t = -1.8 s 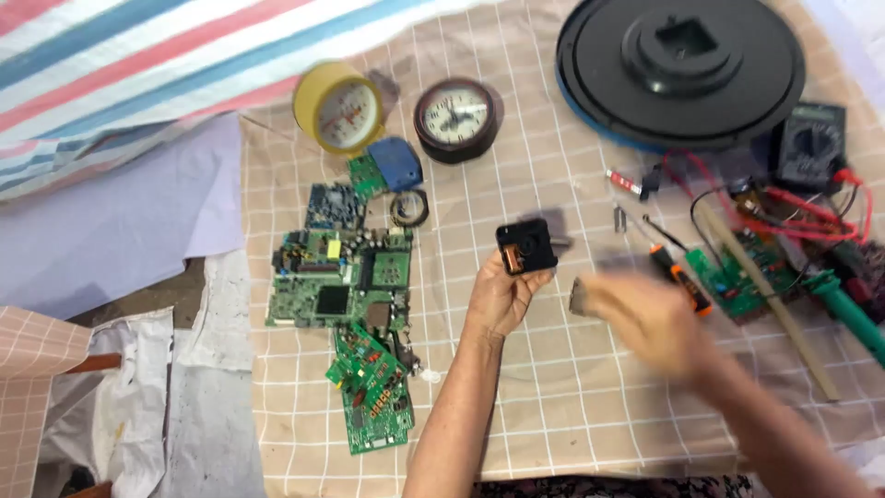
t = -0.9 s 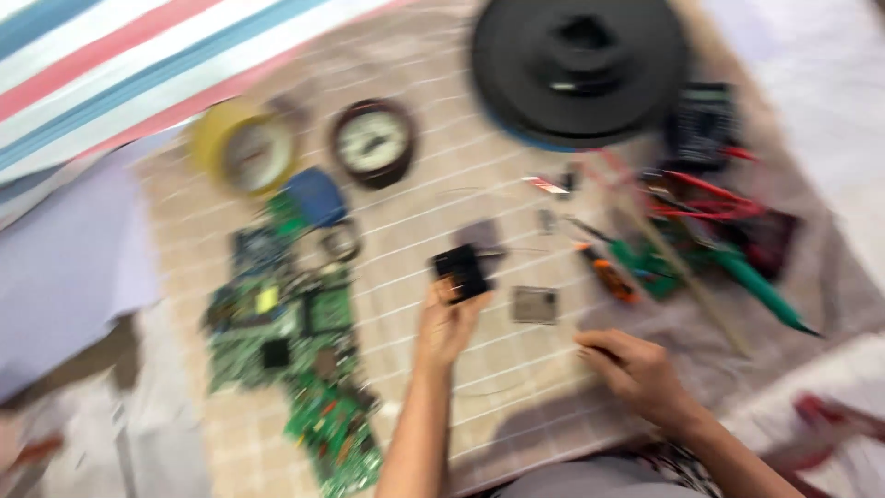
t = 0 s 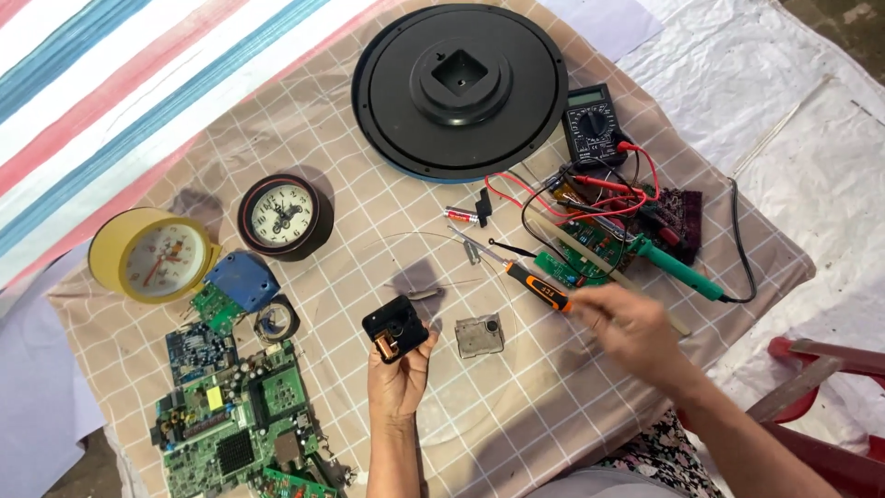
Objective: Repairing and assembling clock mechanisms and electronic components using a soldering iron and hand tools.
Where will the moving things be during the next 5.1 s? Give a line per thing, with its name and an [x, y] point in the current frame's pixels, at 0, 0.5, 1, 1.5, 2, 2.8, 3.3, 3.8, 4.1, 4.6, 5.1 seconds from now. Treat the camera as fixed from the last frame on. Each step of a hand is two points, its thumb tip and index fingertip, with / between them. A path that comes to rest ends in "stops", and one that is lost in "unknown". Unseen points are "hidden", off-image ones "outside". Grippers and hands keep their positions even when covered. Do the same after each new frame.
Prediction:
black square clock movement: [396, 329] [395, 329] [398, 327] [398, 329] [396, 327] [400, 327] [403, 327] [417, 346] stops
orange and black screwdriver: [527, 279] [527, 279] [532, 283] [546, 284] [540, 308] stops
short black clock hand: [423, 295] [423, 295] [423, 295] [423, 295] [423, 295] [427, 293] [487, 319] [500, 340] [510, 336] [507, 343] [512, 355]
left hand: [401, 343]/[402, 316] [395, 342]/[397, 322] [401, 338]/[400, 320] [403, 338]/[397, 321] [401, 337]/[394, 322] [408, 335]/[400, 325] [407, 336]/[402, 328] [424, 357]/[417, 345] stops
right hand: [578, 316]/[570, 298] [580, 299]/[576, 289] [549, 306]/[552, 285] [573, 311]/[579, 295] [472, 299]/[469, 297] [445, 294]/[445, 288] [502, 312]/[496, 301] [520, 327]/[518, 322] [527, 320]/[525, 311] [522, 326]/[514, 315] [509, 338]/[494, 309]

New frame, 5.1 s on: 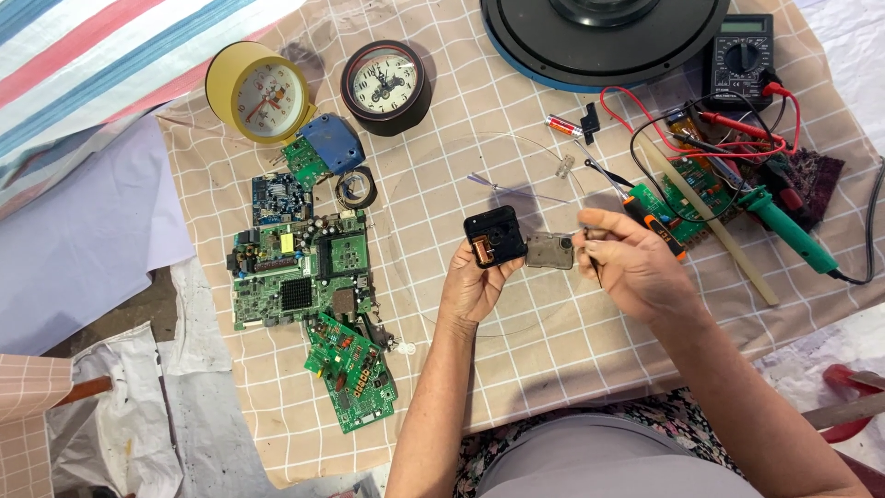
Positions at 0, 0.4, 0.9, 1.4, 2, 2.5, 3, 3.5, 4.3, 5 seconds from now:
black square clock movement: [495, 237] [493, 237] [496, 236] [496, 235] [493, 234] [494, 234] [499, 236] [504, 239] [499, 232] [527, 211]
short black clock hand: [592, 260] [581, 246] [560, 244] [554, 247] [561, 217] [560, 215] [577, 217] stops
right hand: [589, 248]/[581, 217] [578, 235]/[570, 219] [572, 246]/[562, 235] [566, 250]/[562, 235] [570, 215]/[563, 204] [570, 217]/[563, 208] [509, 276]/[501, 210] [503, 274]/[490, 212] [513, 244]/[504, 225] [537, 206]/[536, 197]

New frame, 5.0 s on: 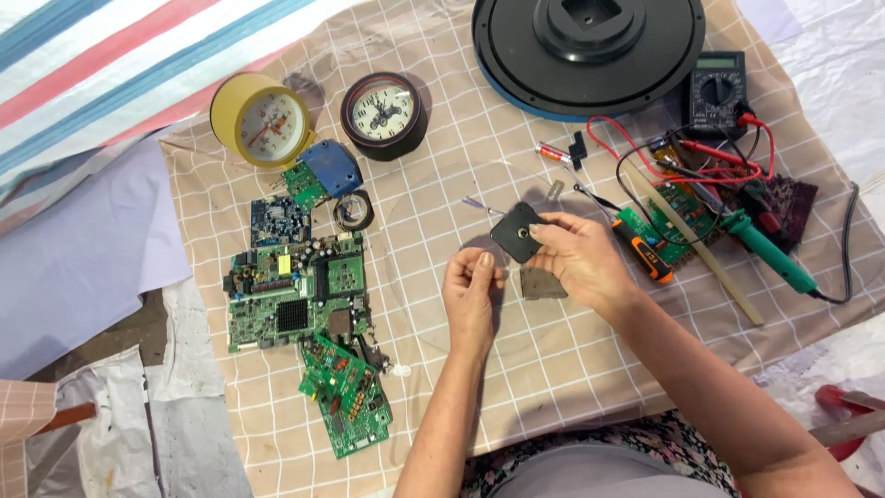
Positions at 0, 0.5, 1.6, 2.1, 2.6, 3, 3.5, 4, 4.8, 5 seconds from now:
black square clock movement: [520, 232] [504, 262] [493, 271] stops
short black clock hand: [568, 238] [568, 238] [553, 233] [550, 227] [561, 229] [523, 276] [508, 275] [485, 283] [502, 279] [505, 278]
left hand: [487, 256]/[481, 252] [493, 260]/[500, 249] [486, 264]/[491, 266] stops
right hand: [529, 228]/[528, 219] [514, 258]/[510, 248] [561, 235]/[566, 234] [558, 228]/[565, 226] [569, 231]/[564, 229] [537, 268]/[532, 260] [516, 278]/[507, 259] [509, 275]/[500, 275] [511, 278]/[501, 278] [512, 275]/[510, 267]

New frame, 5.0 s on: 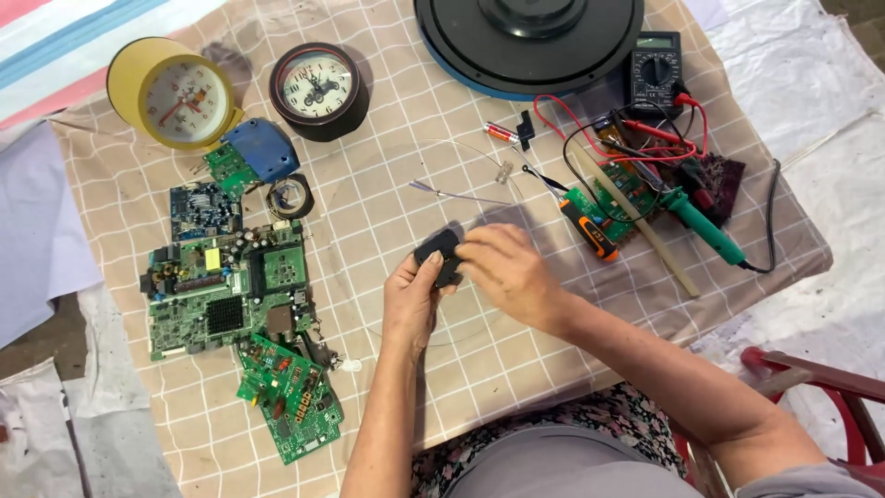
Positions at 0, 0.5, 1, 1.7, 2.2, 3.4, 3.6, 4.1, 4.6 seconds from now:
thin red second hand: [460, 195] [460, 195] [433, 189] [430, 184] [478, 192] [461, 250] [459, 252] stops
right hand: [463, 261]/[460, 252] [551, 169]/[547, 162] [442, 197]/[439, 193] [440, 195]/[447, 196] [485, 206]/[479, 197] [458, 250]/[452, 245] [456, 250]/[451, 245] stops

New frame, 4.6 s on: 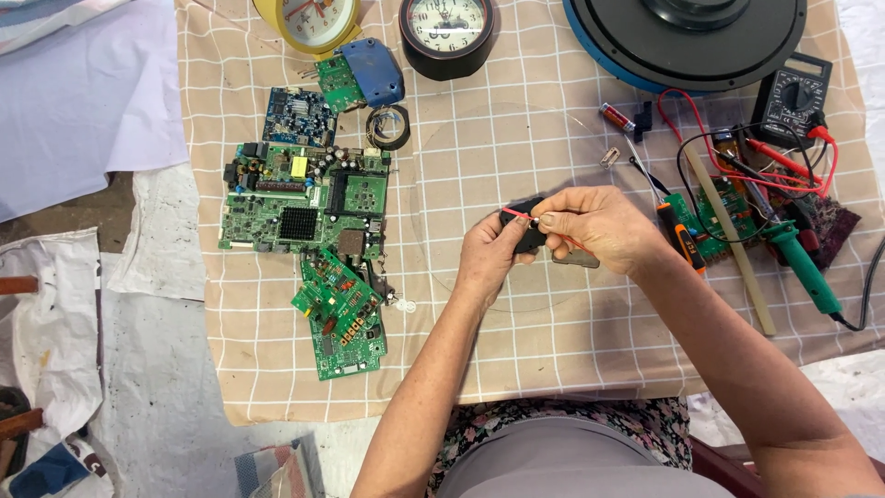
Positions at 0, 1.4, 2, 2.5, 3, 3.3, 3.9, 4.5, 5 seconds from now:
translucent gray movement cover: [575, 256] [575, 256] [575, 256] [575, 256] [575, 256] [581, 247] [657, 245] [693, 240] [752, 243]
thin red second hand: [548, 228] [614, 213] [641, 217] [619, 216] [618, 212] [612, 208] [615, 205] [608, 205] [643, 200]
left hand: [527, 214]/[528, 221] [512, 212]/[521, 212] [503, 207]/[526, 211] [499, 210]/[519, 211] [498, 211]/[521, 212] [495, 211]/[521, 212] [494, 209]/[522, 211] [505, 210]/[526, 210] [517, 216]/[528, 211]
right hand: [542, 220]/[539, 215] [675, 368]/[661, 374] unknown

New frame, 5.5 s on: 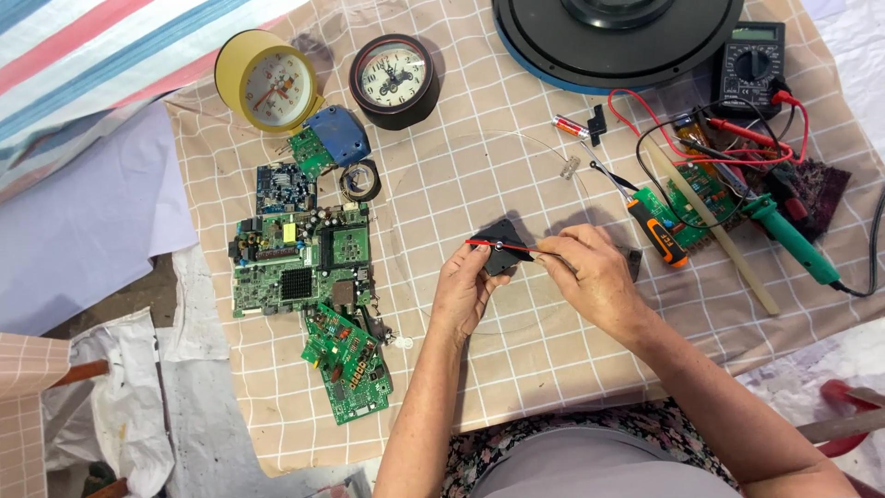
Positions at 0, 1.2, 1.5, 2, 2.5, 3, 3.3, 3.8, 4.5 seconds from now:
short black clock hand: [519, 253] [521, 253] [522, 254] [523, 253] [521, 256] [553, 212] [556, 200] stops
thin red second hand: [519, 248] [557, 200] [558, 202] [551, 192] stops
right hand: [544, 256]/[540, 246] [585, 223]/[581, 218] [583, 216]/[580, 204] [539, 276]/[539, 249] [538, 272]/[532, 253] [566, 231]/[563, 213] [567, 223]/[567, 205] [518, 279]/[508, 231] [510, 254]/[503, 246]

